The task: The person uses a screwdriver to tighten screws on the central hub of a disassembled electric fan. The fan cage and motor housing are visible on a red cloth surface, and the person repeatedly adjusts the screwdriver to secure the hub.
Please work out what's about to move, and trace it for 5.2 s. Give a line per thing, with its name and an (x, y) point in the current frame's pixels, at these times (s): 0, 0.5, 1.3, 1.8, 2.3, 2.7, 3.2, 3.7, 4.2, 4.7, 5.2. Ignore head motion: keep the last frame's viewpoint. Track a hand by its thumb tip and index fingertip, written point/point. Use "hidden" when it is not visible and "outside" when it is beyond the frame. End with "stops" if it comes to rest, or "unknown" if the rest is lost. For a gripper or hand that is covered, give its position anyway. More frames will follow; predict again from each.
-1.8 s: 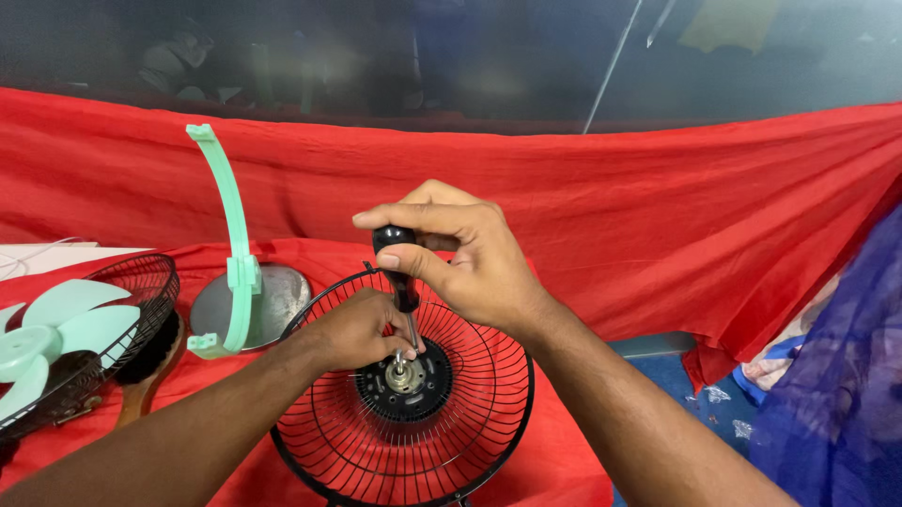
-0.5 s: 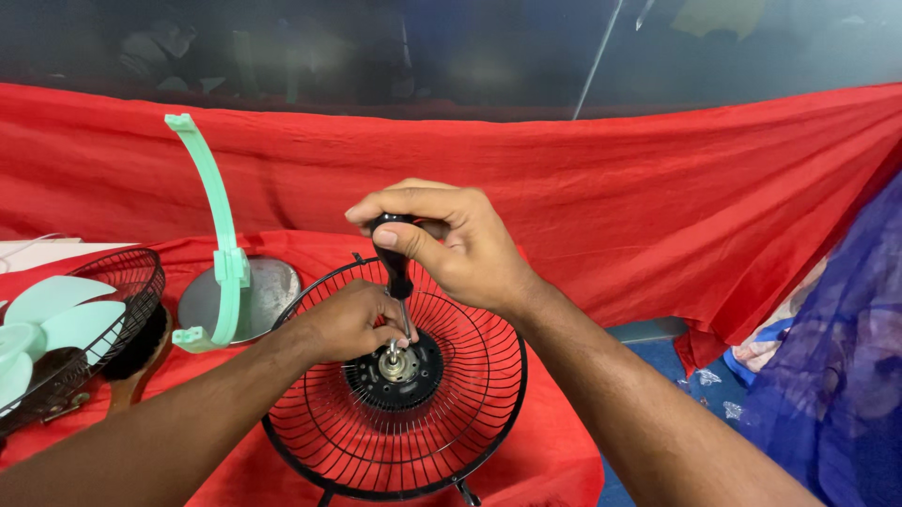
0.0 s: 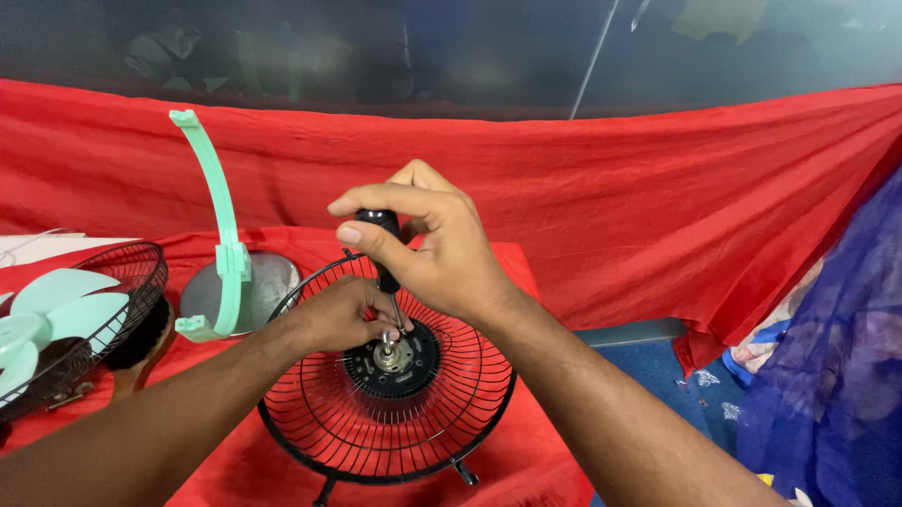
black-handled screwdriver: (388, 276) (377, 280) (385, 277) (381, 283) (407, 280) (388, 286) (374, 297) (388, 279) (398, 264) stops
left hand: (395, 334)/(397, 333) (396, 336)/(403, 335) (392, 336)/(389, 339) (394, 335)/(393, 333) (395, 332)/(404, 333) (391, 335)/(393, 338) (393, 337)/(397, 329) (389, 337)/(383, 333) (390, 334)/(398, 329) (390, 335)/(379, 328) (389, 336)/(379, 334)
right hand: (346, 236)/(341, 208) (341, 240)/(327, 207) (348, 221)/(344, 196) (357, 241)/(336, 233) (374, 232)/(382, 219) (345, 243)/(343, 223) (343, 276)/(314, 254) (356, 236)/(346, 200) (400, 213)/(374, 191) (379, 197)/(378, 164) (366, 203)/(378, 178)

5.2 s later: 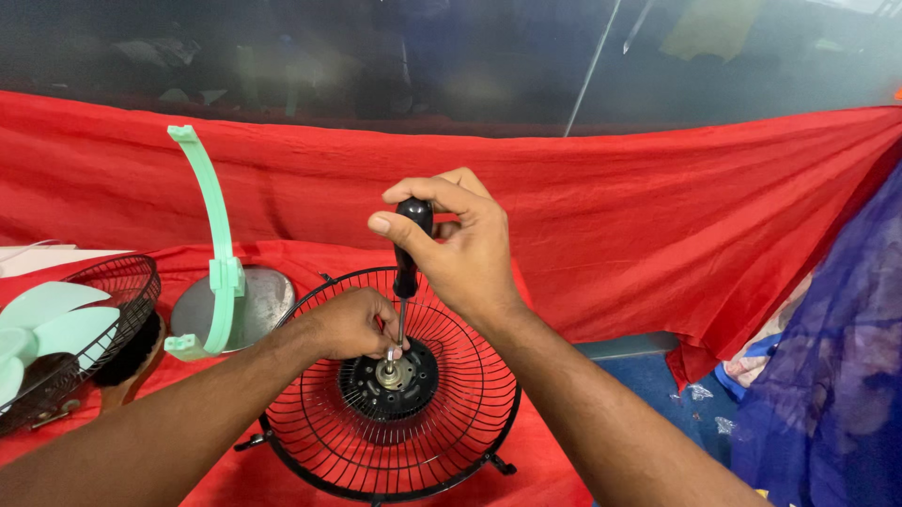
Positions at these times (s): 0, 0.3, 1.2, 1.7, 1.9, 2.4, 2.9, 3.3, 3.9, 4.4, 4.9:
black-handled screwdriver: (406, 277) (401, 274) (406, 272) (389, 284) (383, 292) (392, 287) (380, 298) (409, 289) (465, 262) (434, 350) (419, 306)
left hand: (393, 353)/(384, 351) (394, 353)/(386, 352) (391, 352)/(393, 353) (392, 351)/(394, 351) (399, 352)/(398, 347) (393, 351)/(393, 354) (392, 352)/(399, 350) (391, 354)/(386, 354) (389, 355)/(403, 350) (389, 352)/(389, 344) (306, 365)/(283, 308)
right hand: (380, 222)/(391, 197) (375, 222)/(374, 192) (386, 216)/(394, 175) (366, 246)/(359, 206) (363, 261)/(343, 228) (347, 223)/(359, 208) (343, 256)/(334, 231) (422, 221)/(393, 210) (433, 251)/(441, 203) (429, 369)/(422, 330) (421, 319)/(392, 291)

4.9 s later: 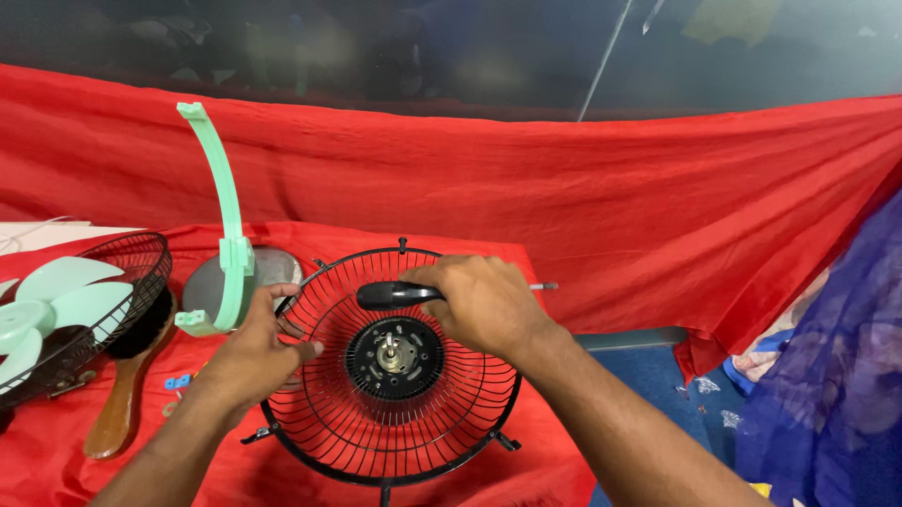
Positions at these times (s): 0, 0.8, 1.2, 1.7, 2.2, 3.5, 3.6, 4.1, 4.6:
black-handled screwdriver: (430, 293) (414, 281) (408, 268) (446, 285) (459, 285) (445, 213) (446, 225) (442, 250) (437, 260)
left hand: (318, 348)/(296, 292) (302, 307)/(324, 264) (312, 306)/(335, 264) (313, 315)/(340, 269) (321, 297)/(336, 270) (400, 333)/(417, 323) (403, 338)/(418, 329) (412, 345)/(418, 339) (410, 344)/(417, 341)
right hand: (431, 305)/(403, 277) (423, 274)/(407, 289) (418, 278)/(387, 272) (461, 278)/(435, 287) (479, 286)/(438, 283) (436, 226)/(432, 211) (436, 238)/(437, 219) (428, 263)/(437, 244) (413, 282)/(473, 170)

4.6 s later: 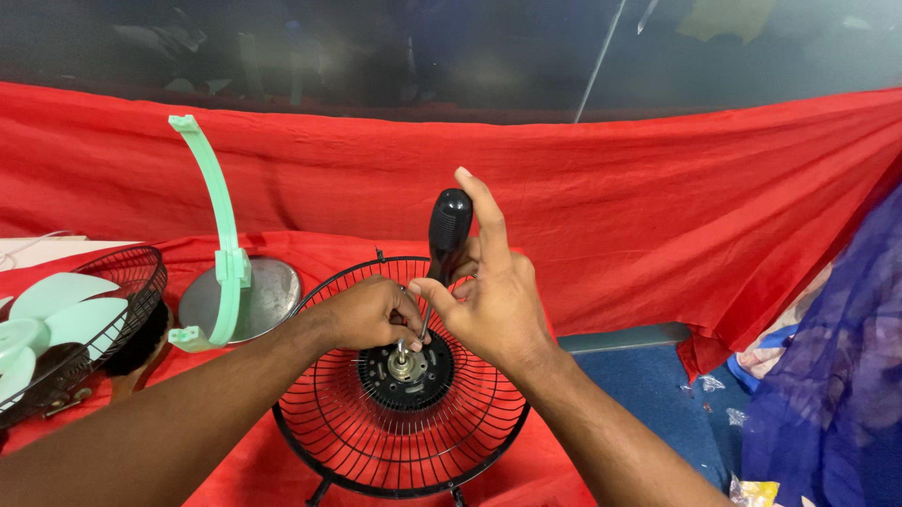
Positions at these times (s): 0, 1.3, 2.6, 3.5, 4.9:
right hand: (416, 286)/(474, 171) (452, 247)/(453, 188) (453, 255)/(436, 218) (450, 180)/(440, 201) (481, 155)/(449, 182)

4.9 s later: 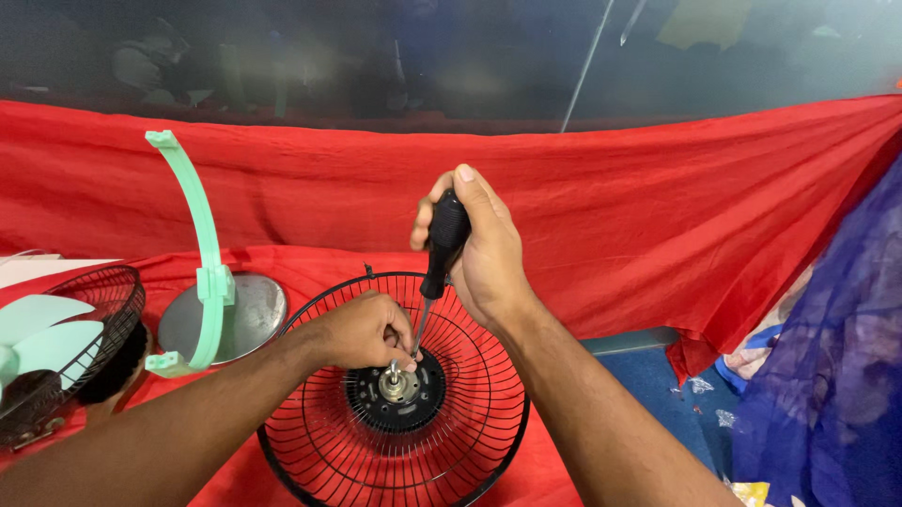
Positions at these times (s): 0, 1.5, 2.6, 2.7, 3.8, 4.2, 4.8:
black-handled screwdriver: (437, 273) (447, 273) (427, 280) (430, 277) (420, 292) (419, 281) (425, 285)
right hand: (470, 168)/(438, 197) (497, 180)/(459, 191) (445, 173)/(432, 207) (455, 161)/(426, 194) (410, 200)/(411, 236) (440, 181)/(409, 210) (453, 185)/(424, 212)

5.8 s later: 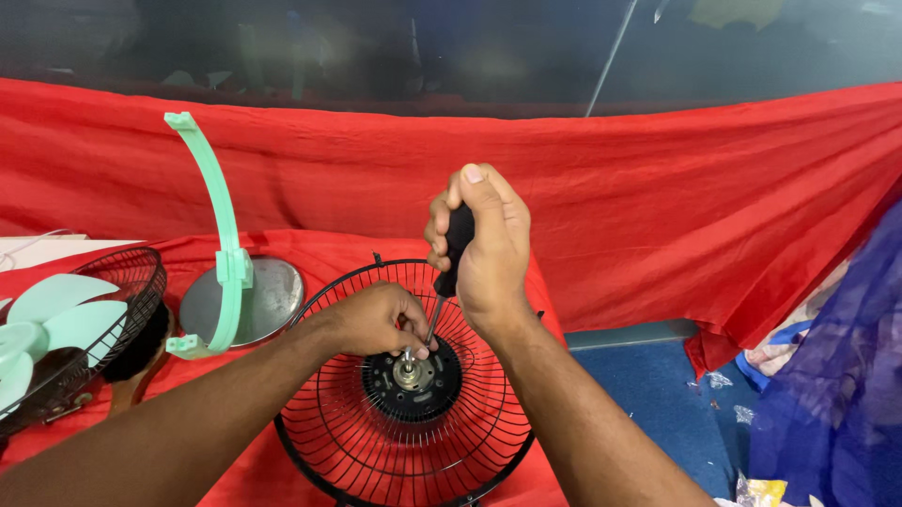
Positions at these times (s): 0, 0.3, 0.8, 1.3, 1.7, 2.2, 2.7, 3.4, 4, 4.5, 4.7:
left hand: (422, 355)/(421, 351) (423, 358)/(413, 355) (423, 339)/(435, 342) (417, 353)/(428, 346) (417, 356)/(432, 346) (418, 353)/(421, 343) (419, 345)/(432, 323) (417, 343)/(433, 338) (417, 352)/(427, 340) (416, 354)/(424, 339) (421, 356)/(435, 345)
right hand: (476, 168)/(458, 205) (484, 167)/(466, 200) (471, 170)/(450, 179) (444, 220)/(447, 198) (451, 240)/(434, 214) (435, 221)/(439, 185) (442, 217)/(436, 194) (487, 161)/(457, 198) (503, 181)/(473, 205) (498, 162)/(485, 173) (499, 166)/(466, 177)

